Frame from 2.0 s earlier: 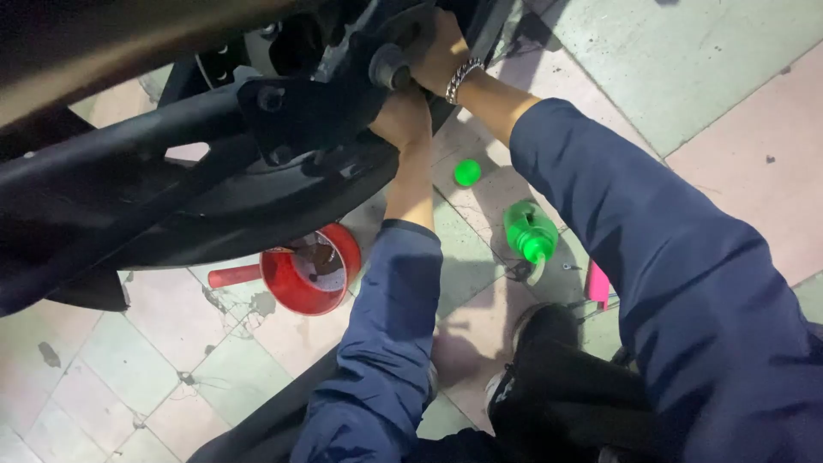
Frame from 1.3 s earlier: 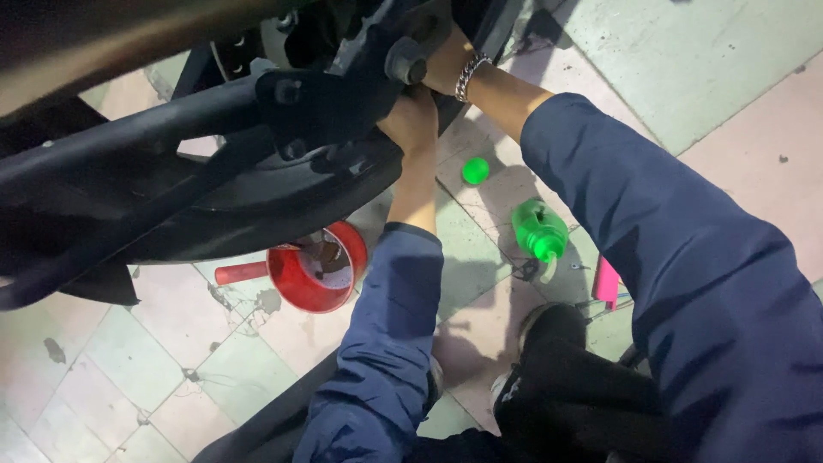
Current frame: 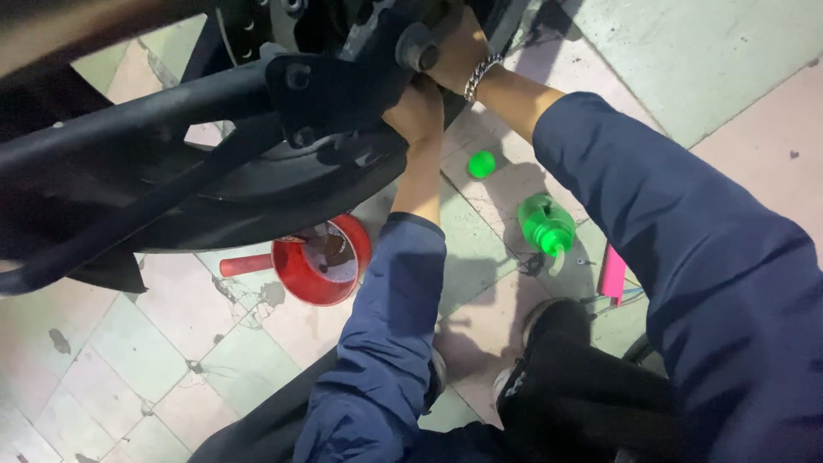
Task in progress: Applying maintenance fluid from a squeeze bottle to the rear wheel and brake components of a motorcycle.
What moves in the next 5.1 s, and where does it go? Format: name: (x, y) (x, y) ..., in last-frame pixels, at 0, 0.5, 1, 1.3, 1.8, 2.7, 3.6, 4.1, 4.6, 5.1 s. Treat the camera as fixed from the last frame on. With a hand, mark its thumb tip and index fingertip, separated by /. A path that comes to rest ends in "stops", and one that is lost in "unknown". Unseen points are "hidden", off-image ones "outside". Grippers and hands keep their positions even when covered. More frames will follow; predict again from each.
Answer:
green squeeze bottle: (545, 224) (545, 224) (545, 224) (545, 224) (545, 224) (561, 228) (563, 221) (557, 216) (537, 187) (533, 191)
round green bottle cap: (481, 163) (481, 163) (481, 163) (481, 163) (481, 163) (501, 163) (553, 163) (614, 162) stops
small dark metal valve tool: hidden hidden hidden hidden (644, 181) (623, 187) stops
left hand: (434, 71)/(424, 65) (438, 72)/(428, 61) (437, 73)/(427, 57) (497, 133)/(495, 113) (575, 171)/(584, 166) (503, 184)/(493, 144) (555, 183)/(545, 148) (564, 185)/(572, 163) (539, 167)/(527, 153) (480, 118)/(446, 73)
right hand: (407, 40)/(424, 7) (409, 35)/(413, 13) (443, 43)/(438, 40) (501, 46)/(515, 39) (645, 195)/(652, 181) (569, 271)/(578, 200) (565, 264)/(577, 202) (558, 254)/(567, 195) (532, 226)/(541, 169) (540, 226)/(545, 174)

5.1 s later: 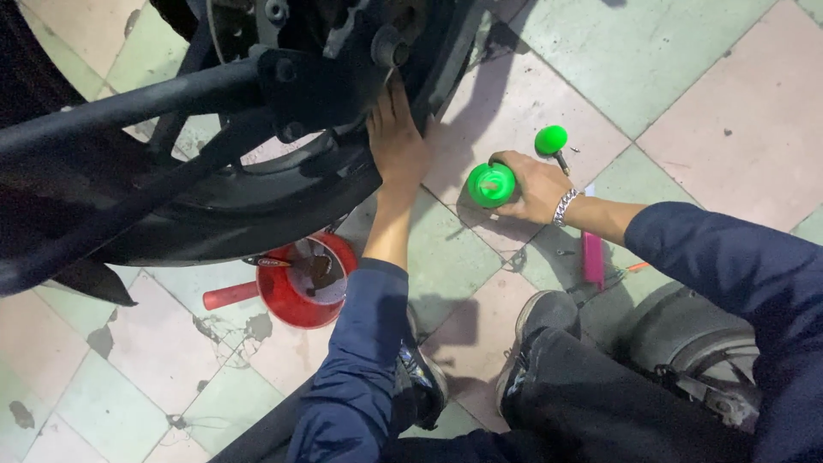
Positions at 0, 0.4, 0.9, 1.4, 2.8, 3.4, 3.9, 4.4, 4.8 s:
green squeeze bottle: (491, 185) (492, 186) (491, 186) (492, 187) (491, 186) (490, 186) (491, 186) (474, 184) (474, 188)
left hand: (430, 118)/(394, 79) (433, 120)/(401, 80) (429, 121)/(399, 79) (428, 141)/(413, 101) (430, 150)/(409, 100) (428, 149)/(411, 102) (430, 148)/(411, 102) (434, 150)/(427, 138) (392, 139)/(386, 126)
right hand: (498, 210)/(495, 160) (497, 211)/(496, 161) (498, 211)/(495, 161) (494, 211)/(492, 159) (494, 211)/(493, 160) (491, 211)/(493, 160) (491, 211)/(492, 160) (465, 216)/(463, 158) (476, 216)/(483, 177)

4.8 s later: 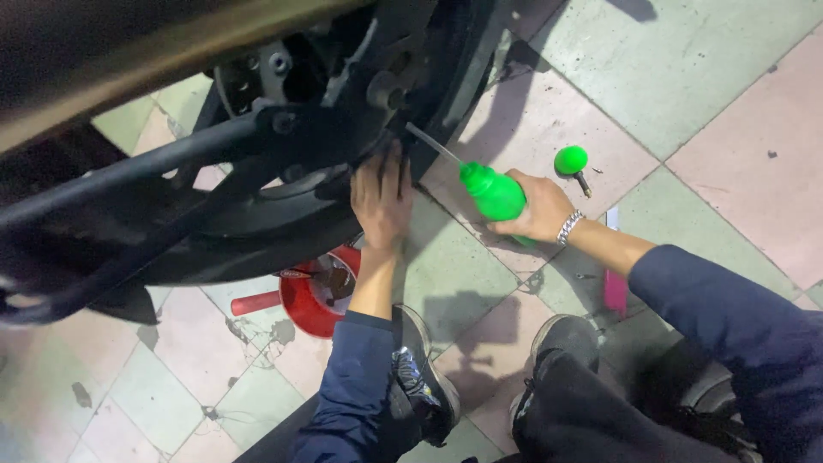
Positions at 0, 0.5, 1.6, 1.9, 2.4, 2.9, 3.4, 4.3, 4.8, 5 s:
green squeeze bottle: (496, 195) (468, 189) (446, 174) (446, 180) (445, 182) (445, 178) (446, 188) (453, 175) (441, 209) (418, 215)
left hand: (406, 157)/(399, 145) (417, 129)/(409, 114) (400, 142)/(400, 138) (396, 141)/(384, 130) (395, 130)/(399, 163) (399, 130)/(393, 123) (405, 122)/(402, 138) (407, 94)/(403, 94) (442, 190)/(429, 200) (432, 216)/(411, 221)
right hand: (494, 228)/(504, 187) (467, 221)/(490, 194) (446, 204)/(467, 165) (447, 205)/(466, 169) (447, 207)/(465, 169) (448, 207)/(465, 167) (449, 213)/(464, 182) (458, 204)/(473, 171) (426, 242)/(453, 210) (401, 241)/(418, 222)

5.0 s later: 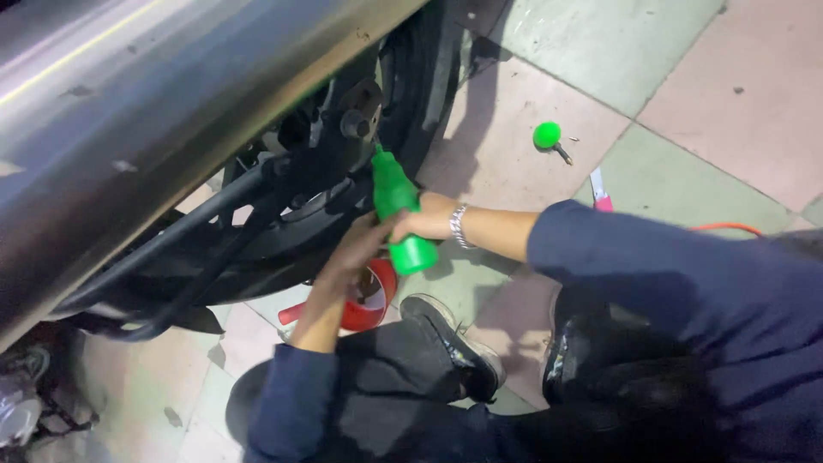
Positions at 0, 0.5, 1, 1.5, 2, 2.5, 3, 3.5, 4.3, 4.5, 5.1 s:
green squeeze bottle: (401, 215) (381, 214) (395, 199) (400, 200) (394, 203) (402, 200) (405, 200) (405, 199) (400, 205) (401, 208) (388, 202)
left hand: (410, 214)/(401, 219) (394, 200)/(383, 214) (397, 191)/(387, 203) (403, 200)/(391, 212) (398, 199)/(384, 209) (408, 197)/(398, 208) (407, 200)/(398, 209) (412, 197)/(401, 211) (397, 196)/(404, 211) (392, 196)/(403, 205) (378, 197)/(389, 201)
right hand: (384, 244)/(407, 219) (385, 224)/(385, 214) (404, 204)/(401, 211) (406, 208)/(405, 209) (410, 207)/(403, 214) (409, 202)/(415, 209) (410, 202)/(416, 208) (408, 204)/(416, 210) (406, 200)/(414, 206) (402, 204)/(413, 209) (393, 210)/(409, 211)

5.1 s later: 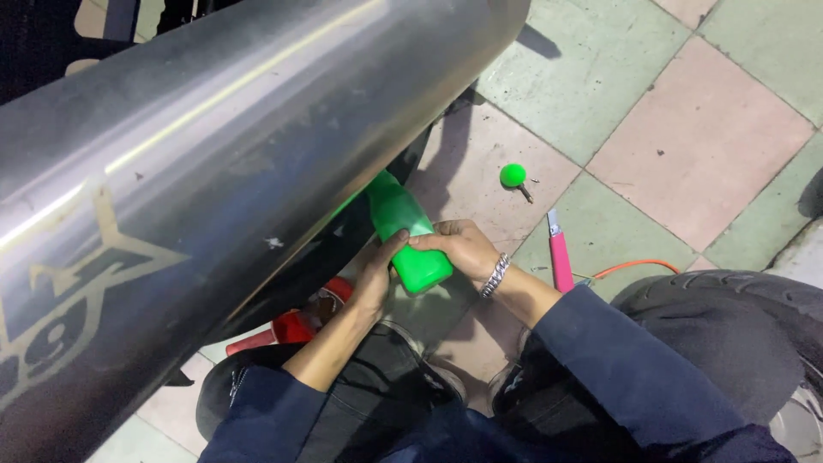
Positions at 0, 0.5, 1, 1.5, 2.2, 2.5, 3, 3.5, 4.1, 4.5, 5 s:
left hand: (407, 230)/(404, 235) (413, 230)/(412, 235) (407, 232)/(410, 235) (411, 228)/(412, 232) (410, 228)/(411, 233) (410, 230)/(412, 236) (413, 231)/(412, 234) (413, 231)/(412, 234) (418, 229)/(421, 241) (422, 228)/(415, 243) (413, 225)/(414, 233)
right hand: (413, 243)/(421, 245) (415, 244)/(422, 244) (410, 245)/(420, 246) (411, 245)/(421, 245) (413, 245)/(423, 246) (415, 245)/(425, 246) (416, 243)/(425, 244) (413, 245)/(424, 246) (428, 222)/(425, 236) (429, 229)/(429, 241) (416, 236)/(425, 249)

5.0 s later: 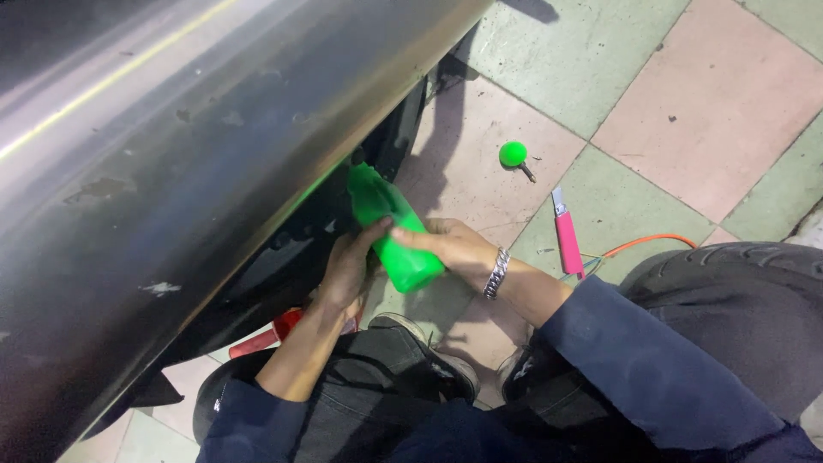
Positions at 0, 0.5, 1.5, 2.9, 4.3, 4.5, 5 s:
left hand: (388, 222)/(392, 228) (393, 226)/(396, 234) (389, 223)/(388, 227) (383, 223)/(380, 235) (379, 222)/(377, 232) (380, 222)/(375, 234) (376, 225)/(372, 236)

